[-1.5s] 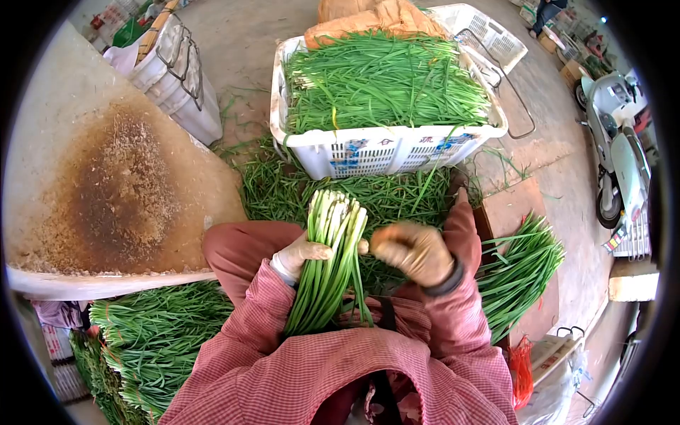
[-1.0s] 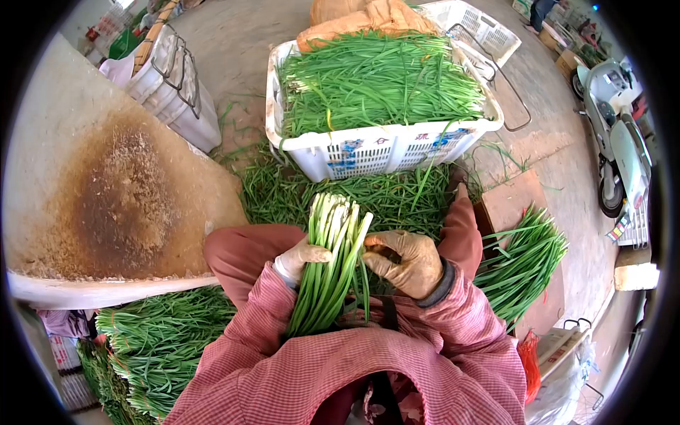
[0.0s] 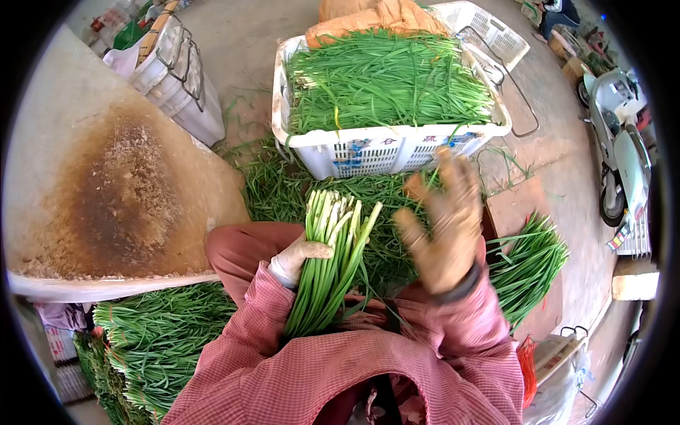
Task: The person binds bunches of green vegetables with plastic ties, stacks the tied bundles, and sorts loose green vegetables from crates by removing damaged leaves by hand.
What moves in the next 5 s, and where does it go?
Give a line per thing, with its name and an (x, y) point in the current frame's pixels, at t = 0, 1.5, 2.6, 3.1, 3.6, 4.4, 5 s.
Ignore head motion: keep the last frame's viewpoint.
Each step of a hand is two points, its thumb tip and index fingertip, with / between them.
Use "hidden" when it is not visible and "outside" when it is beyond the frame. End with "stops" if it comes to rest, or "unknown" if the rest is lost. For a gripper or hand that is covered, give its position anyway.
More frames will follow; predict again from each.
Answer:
bunch of green garlic chives: (327, 261) (325, 262) (329, 292) (291, 243) (114, 137) (235, 231) (264, 312)
left hand: (327, 253)/(347, 230) (319, 251)/(353, 226) (339, 291)/(363, 259) (286, 142)/(289, 109) unknown
right hand: (415, 212)/(424, 173) (451, 148)/(461, 125) (348, 272)/(348, 213) (321, 274)/(315, 228) (396, 244)/(396, 227) (330, 312)/(321, 287) (378, 229)/(382, 216)

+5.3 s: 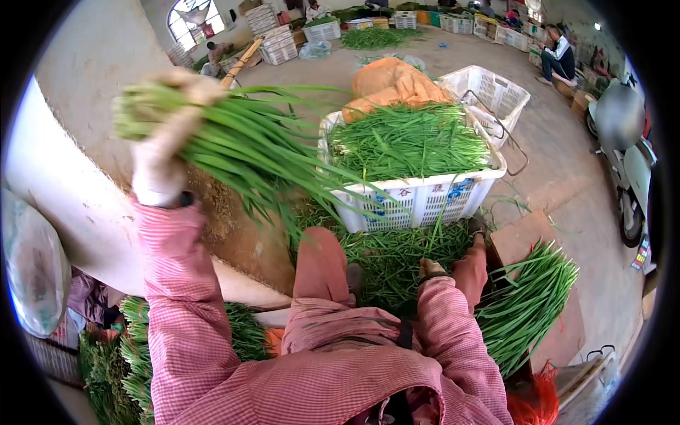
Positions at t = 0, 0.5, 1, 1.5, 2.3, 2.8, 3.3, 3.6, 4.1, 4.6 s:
bunch of green garlic chives: (234, 138) (341, 254) (334, 248) (326, 234) (335, 245) (334, 243) (332, 236) (267, 187) (268, 187) (321, 212)
left hand: (210, 113)/(204, 81) (382, 329)/(383, 327) (390, 322)/(398, 320) (386, 322)/(389, 321) (389, 326)/(385, 323) (389, 327)/(386, 325) (389, 323)/(389, 321) (269, 151)/(279, 127) (226, 119)/(223, 102) (295, 195)/(295, 170)
right hand: (420, 268)/(421, 263) (429, 277)/(428, 270) (350, 268)/(347, 251) (310, 251)/(307, 257) (320, 216)/(320, 213) (320, 207)/(303, 201) (345, 179)/(345, 166) (320, 185)/(309, 174) (444, 198)/(464, 162) (321, 233)/(329, 187)

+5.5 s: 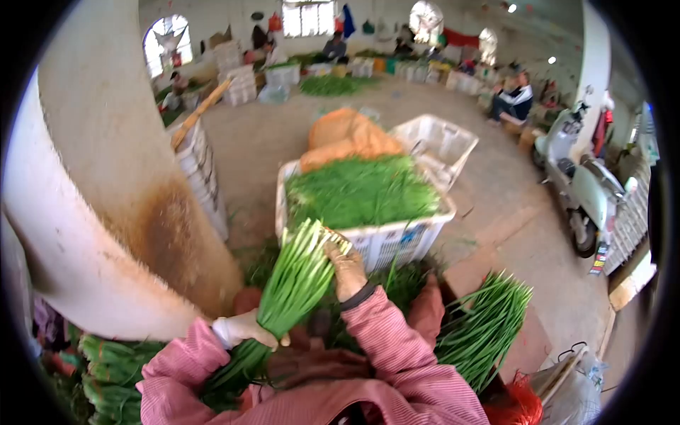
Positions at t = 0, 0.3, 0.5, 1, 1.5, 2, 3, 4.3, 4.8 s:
bunch of green garlic chives: (289, 292) (313, 327) (314, 327) (305, 326) (308, 326) (313, 325) (322, 328) (323, 332) (311, 320)
single green chive stalk: hidden hidden hidden hidden (345, 310) (424, 265) hidden hidden hidden
left hand: (277, 346)/(290, 332) (307, 380)/(321, 364) (307, 380)/(322, 363) (302, 373)/(324, 352) (300, 371)/(324, 352) (307, 371)/(324, 350) (313, 376)/(328, 353) (315, 378)/(322, 351) (301, 365)/(321, 348)
right hand: (324, 243)/(321, 240) (361, 256)/(349, 268) (382, 246)/(370, 257) (332, 311)/(336, 304) (354, 282)/(346, 288) (435, 230)/(428, 228) (367, 296)/(369, 288) (345, 280)/(342, 276) (373, 326)/(375, 307)

